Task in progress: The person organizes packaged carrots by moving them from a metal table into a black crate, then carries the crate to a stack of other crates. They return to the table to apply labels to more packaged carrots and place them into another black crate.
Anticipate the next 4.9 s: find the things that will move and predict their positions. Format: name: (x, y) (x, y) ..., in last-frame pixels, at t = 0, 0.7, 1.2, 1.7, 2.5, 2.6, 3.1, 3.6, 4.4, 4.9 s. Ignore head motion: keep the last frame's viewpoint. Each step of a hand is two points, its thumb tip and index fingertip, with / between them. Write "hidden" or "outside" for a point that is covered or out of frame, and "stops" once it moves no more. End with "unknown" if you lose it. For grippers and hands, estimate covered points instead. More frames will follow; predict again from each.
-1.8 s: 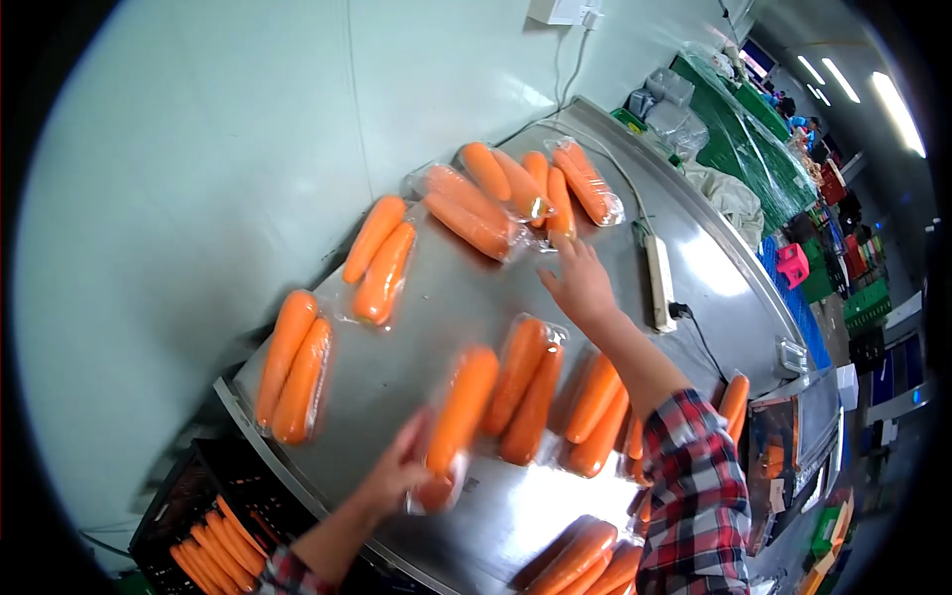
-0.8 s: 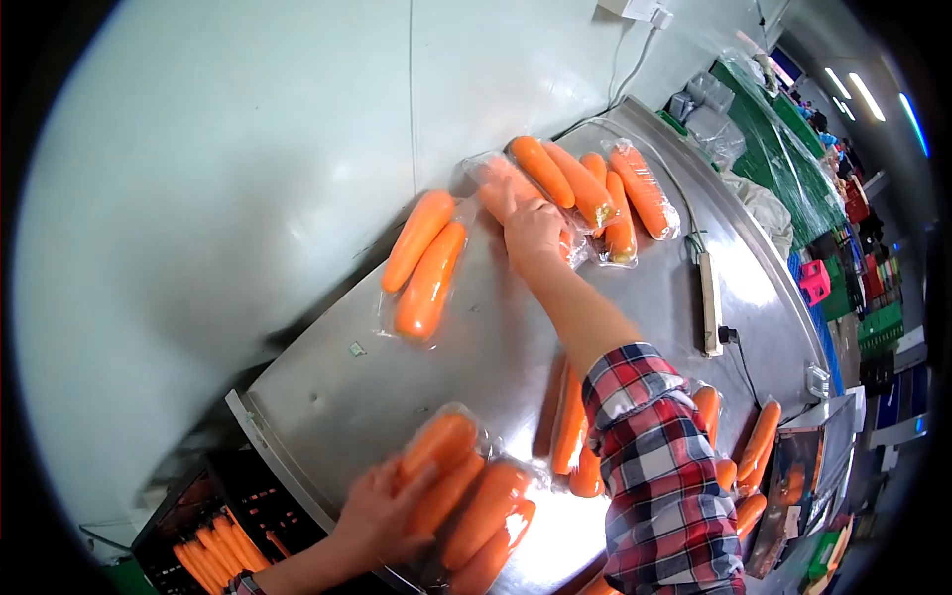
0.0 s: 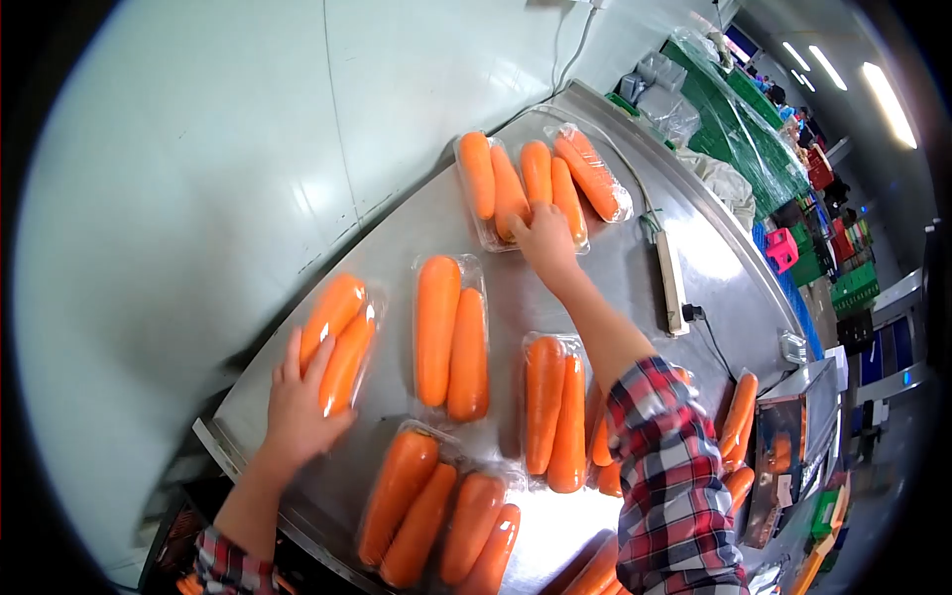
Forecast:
wrapped carrot pack: (336, 342) (344, 400) (347, 399) (354, 442) stops
wrapped carrot pack: (492, 186) (477, 186) (513, 202) (579, 582) (542, 563) stops
wrapped carrot pack: (552, 193) (552, 193) (552, 193) (552, 193) (552, 193) (557, 191) (561, 204) (563, 194) (572, 270) (572, 270)
wrapped carrot pack: (591, 173) (591, 173) (591, 173) (591, 173) (589, 172) (584, 168) (622, 261) (628, 269) (634, 288) (634, 288)
left hand: (348, 412)/(328, 339) (369, 461)/(336, 404) (364, 455)/(339, 401) (560, 585)/(569, 550) (577, 283)/(581, 223) (581, 272)/(604, 227) (564, 267)/(583, 247) (577, 251)/(576, 202) outside outside
right hand: (509, 220)/(534, 211) (469, 219)/(512, 227) (530, 201)/(511, 218) outside (605, 217)/(633, 180) (592, 217)/(614, 176) (641, 299)/(629, 298) (609, 306)/(641, 275) outside outside

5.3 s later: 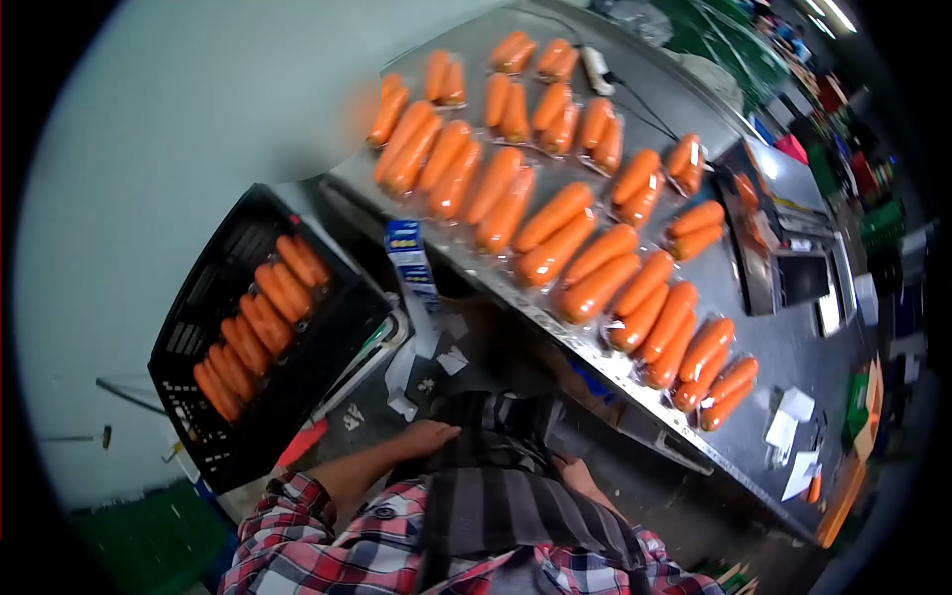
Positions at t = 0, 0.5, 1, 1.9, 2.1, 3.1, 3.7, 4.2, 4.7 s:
strip of labels: (408, 256) (413, 256) (395, 410) outside (280, 527) (267, 504) (256, 513) (248, 539) (267, 569)
left hand: (460, 430)/(449, 438) (403, 230)/(408, 240) (383, 438)/(393, 446) outside (287, 536)/(289, 526) (259, 521)/(266, 512) (247, 529)/(252, 514) (234, 551)/(237, 541) (261, 585)/(260, 566)
right hand: (553, 458)/(550, 457) (534, 469)/(538, 476) (523, 416)/(533, 417) (404, 420)/(412, 414) (277, 493)/(273, 482) (189, 391)/(192, 389) (194, 378)/(192, 364) (249, 534)/(255, 527) (261, 565)/(250, 567)

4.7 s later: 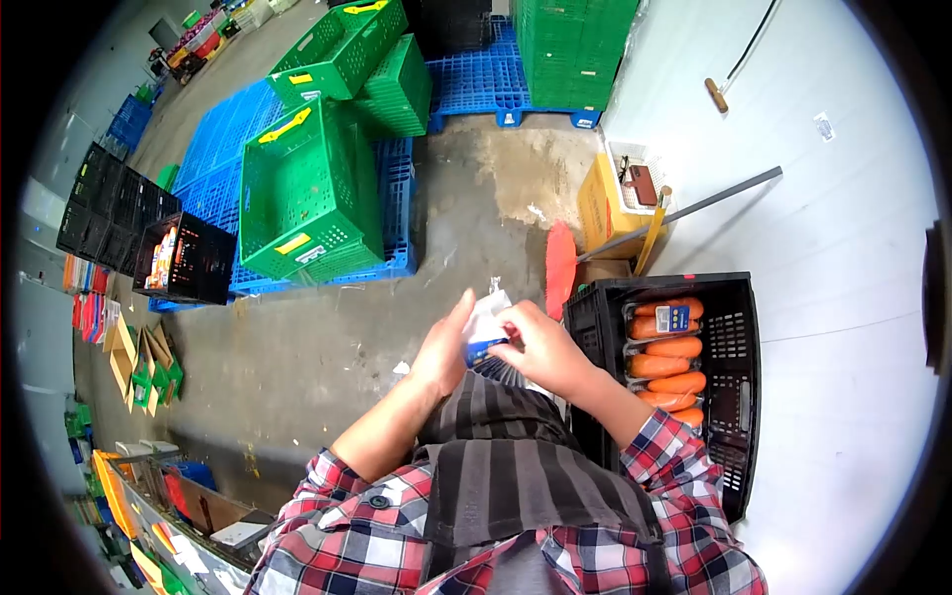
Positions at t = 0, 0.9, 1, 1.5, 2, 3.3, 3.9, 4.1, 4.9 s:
strip of labels: (485, 327) (490, 354) (497, 364) (537, 415) (504, 415) (538, 436) (548, 385) (556, 385) (534, 428)
blue and white label: hidden (537, 378) (656, 363) (682, 376) (663, 355) stops
left hand: (471, 294)/(494, 307) (475, 325)/(488, 331) (492, 342)/(503, 356) (531, 458)/(530, 439) (495, 407)/(487, 420) (537, 452)/(530, 449) (531, 399)/(525, 414) (531, 390)/(524, 404) (523, 446)/(525, 435)
right hand: (496, 350)/(504, 324) (566, 391)/(570, 386) (689, 369)/(691, 371) (709, 379)/(712, 382) (684, 349)/(692, 351) (680, 395)/(692, 396) (554, 416)/(562, 406) (558, 431)/(564, 427) (690, 431)/(702, 429)

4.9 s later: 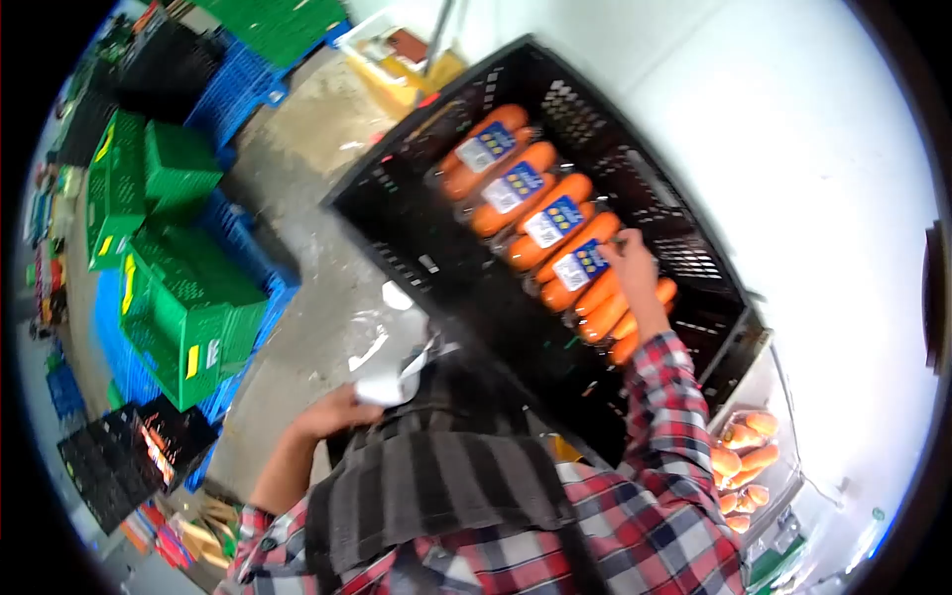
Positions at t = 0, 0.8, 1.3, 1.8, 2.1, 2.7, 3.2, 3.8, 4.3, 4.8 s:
strip of labels: (387, 387) (364, 320) (400, 375) (371, 342) (360, 341) (360, 345) (410, 387) (219, 331) (122, 401) (103, 349)
blue and white label: hidden (524, 325) (618, 294) stops
left hand: (380, 416)/(390, 396) (328, 311)/(343, 305) (393, 431)/(413, 391) (368, 356)/(372, 375) (361, 356)/(377, 373) (334, 335)/(351, 337) (402, 433)/(411, 413) (179, 292)/(196, 274) (41, 356)/(45, 345) (57, 303)/(60, 286)
right hand: (603, 250)/(619, 238) (561, 323)/(568, 325) (634, 286)/(646, 278) (387, 383)/(380, 358) (378, 376)/(379, 370) (671, 334)/(681, 331) (661, 313)/(676, 291) (333, 460)/(342, 438) (392, 423)/(400, 420) (332, 427)/(332, 413)

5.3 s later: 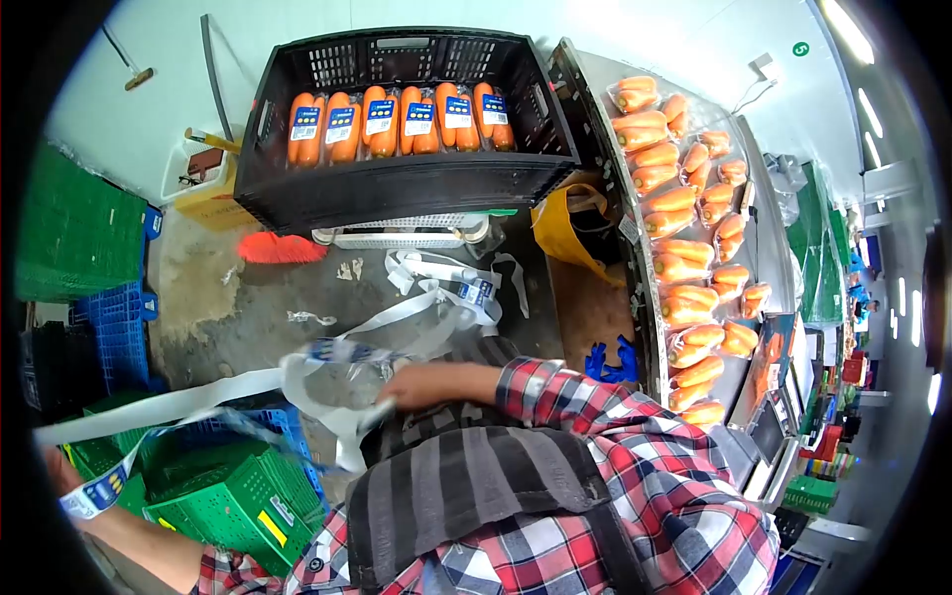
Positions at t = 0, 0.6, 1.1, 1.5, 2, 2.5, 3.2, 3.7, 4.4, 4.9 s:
strip of labels: (97, 488) (457, 141) (513, 130) (543, 160) (515, 194) (485, 157) (554, 175) (567, 203) (550, 212) (576, 180)
blue and white label: hidden hidden hidden (664, 89) (642, 93) stops
blue and white label: hidden hidden hidden hidden hidden hidden hidden (686, 137) (647, 126) (647, 126)
right hand: (395, 401)/(393, 402) (487, 146)/(486, 124) (575, 119)/(576, 107) (682, 88)/(682, 92) (653, 86)/(658, 84) (519, 162)/(511, 151) (592, 197)/(586, 187) (703, 138)/(703, 143) (638, 128)/(640, 124) (650, 179)/(653, 172)

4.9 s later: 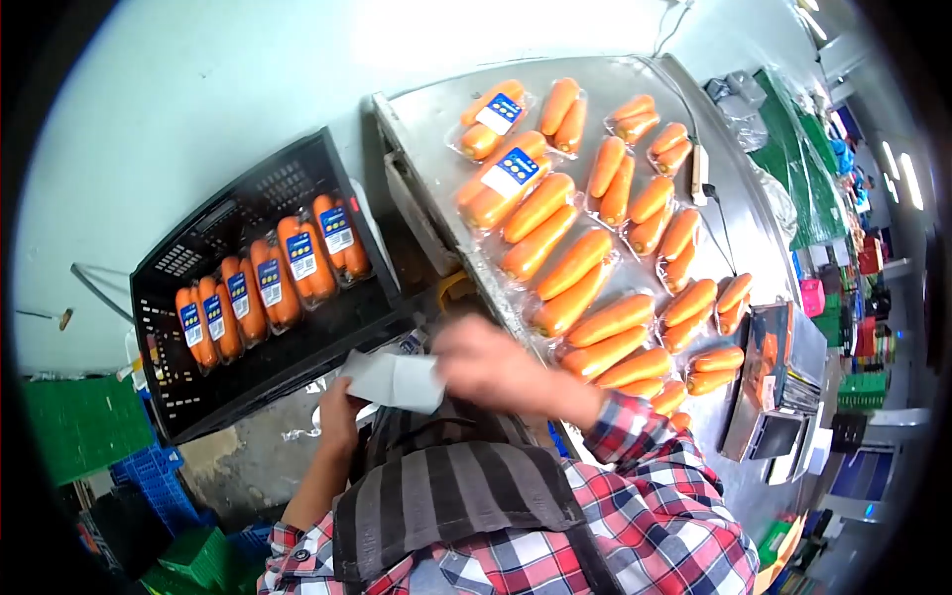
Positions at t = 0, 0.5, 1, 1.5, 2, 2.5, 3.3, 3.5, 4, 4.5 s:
strip of labels: (384, 379) (417, 417) (377, 445) (398, 434) (448, 450) (443, 443) (449, 446) (480, 476) (471, 472) (449, 434)
blue and white label: (418, 381) (546, 221) stops
blue and white label: hidden hidden hidden (440, 450) (580, 286) stops
blue and white label: hidden hidden hidden hidden hidden hidden (629, 376) (618, 337) (624, 344) (624, 344)
left hand: (343, 377)/(361, 378) (405, 444)/(418, 439) (370, 436)/(385, 445) (361, 417)/(373, 408) (439, 474)/(444, 478) (433, 445)/(442, 450) (438, 429)/(458, 429) (461, 487)/(466, 484) (451, 454)/(457, 467) (425, 406)/(439, 407)
right hand: (457, 371)/(456, 365) (557, 208)/(564, 199) (403, 458)/(392, 440) (477, 463)/(476, 461) (590, 284)/(601, 272) (502, 437)/(502, 418) (648, 375)/(653, 378) (641, 336)/(648, 333) (515, 475)/(516, 452) (602, 472)/(607, 468)

